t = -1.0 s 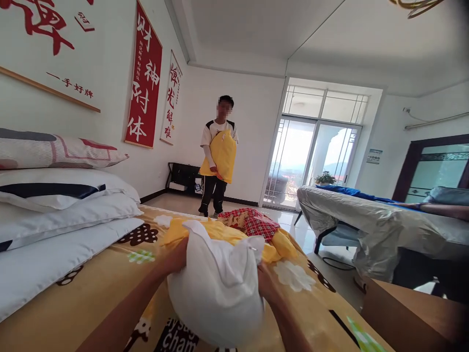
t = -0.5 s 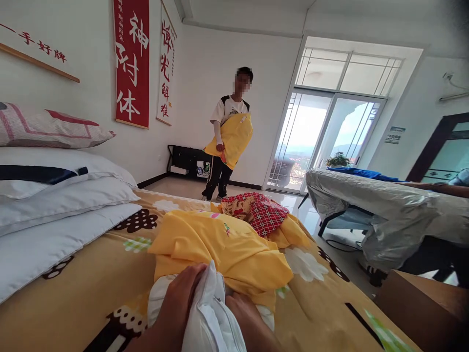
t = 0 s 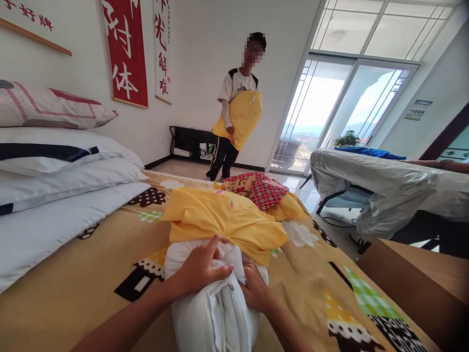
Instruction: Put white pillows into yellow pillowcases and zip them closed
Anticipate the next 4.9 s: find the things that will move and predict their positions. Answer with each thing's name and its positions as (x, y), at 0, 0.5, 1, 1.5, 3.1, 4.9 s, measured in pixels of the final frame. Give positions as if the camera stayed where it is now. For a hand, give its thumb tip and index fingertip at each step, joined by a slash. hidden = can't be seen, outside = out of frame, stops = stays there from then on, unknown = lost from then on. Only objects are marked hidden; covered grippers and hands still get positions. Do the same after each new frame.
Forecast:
white pillow: (215, 298) (216, 296) (216, 287) (217, 293) (227, 271) (275, 299)
yellow pillowcase: (222, 223) (222, 223) (222, 223) (222, 223) (220, 211) (215, 222)
left hand: (231, 270)/(227, 251) (217, 230)/(208, 251) (229, 245)/(230, 251) (233, 237)/(229, 246) (185, 261)/(191, 259) (203, 252)/(198, 255)
right hand: (230, 279)/(233, 286) (242, 269)/(236, 266) unknown

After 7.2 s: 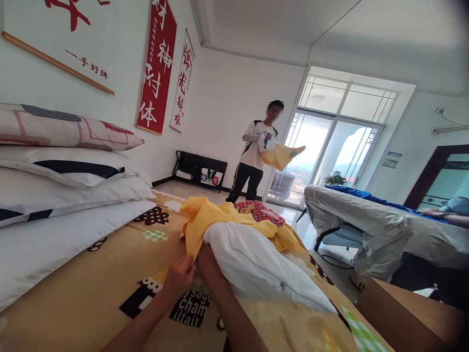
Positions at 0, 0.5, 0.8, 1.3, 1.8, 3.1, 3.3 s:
white pillow: (262, 268) (243, 306) (224, 301) (187, 291) (272, 305) (252, 293) (243, 283)
yellow pillowcase: (224, 219) (219, 239) (212, 239) (199, 229) (271, 234) (276, 241) (276, 242)
left hand: (190, 262)/(191, 272) (175, 277)/(184, 267) (166, 294)/(170, 289) (204, 233)/(203, 223) (279, 207)/(274, 215) unknown
right hand: (196, 257)/(186, 243) (184, 306)/(180, 292) unknown

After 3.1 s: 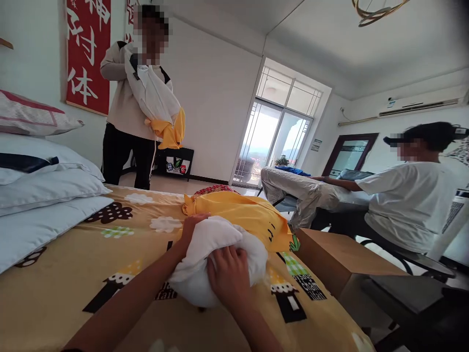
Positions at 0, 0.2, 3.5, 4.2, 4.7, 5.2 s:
white pillow: (218, 256) (211, 252) (169, 241) (173, 243) (175, 244) (181, 242)
yellow pillowcase: (236, 213) (237, 214) (180, 290) (175, 290) stops
right hand: (212, 262)/(209, 250) (205, 244)/(204, 236) (223, 237)/(223, 236) (141, 268)/(138, 264) (138, 269)/(135, 258) (142, 269)/(139, 270)

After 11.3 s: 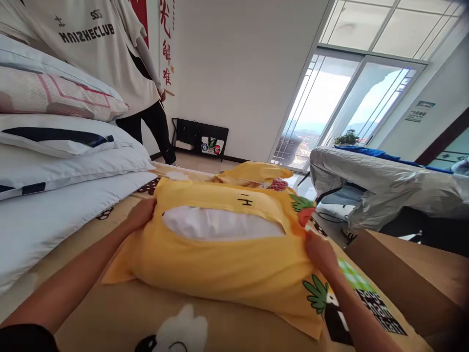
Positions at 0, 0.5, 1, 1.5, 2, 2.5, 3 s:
white pillow: (222, 224) (229, 215) (222, 210) (226, 196) (237, 186) (241, 178) (231, 197)
yellow pillowcase: (222, 254) (228, 249) (222, 249) (225, 239) (235, 234) (233, 232) (228, 237)
left hand: (155, 197)/(154, 203) (163, 210)/(160, 217) (206, 215)/(198, 227) (195, 200)/(178, 208) (197, 178)/(181, 191) (198, 157)/(181, 171) (197, 184)/(184, 194)
right hand: (312, 234)/(308, 238) (310, 247)/(308, 252) (244, 219)/(244, 228) (273, 200)/(282, 210) (284, 198)/(292, 207) (297, 184)/(301, 193) (284, 204)/(287, 203)

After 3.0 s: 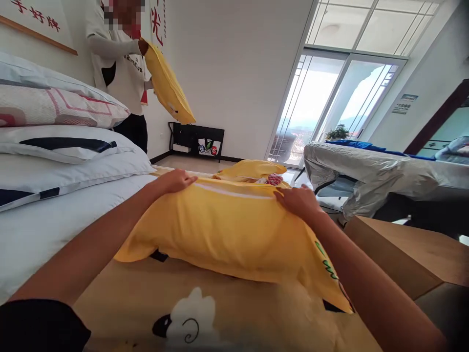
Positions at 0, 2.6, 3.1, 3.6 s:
white pillow: (229, 192) (227, 194) (224, 198) (236, 206)
yellow pillowcase: (229, 227) (222, 232) (215, 251) (233, 237)
left hand: (198, 182)/(187, 192) (163, 215)/(164, 223) unknown
right hand: (275, 195)/(279, 194) (301, 251)/(293, 254) (315, 270)/(311, 272) (280, 219)/(276, 212)

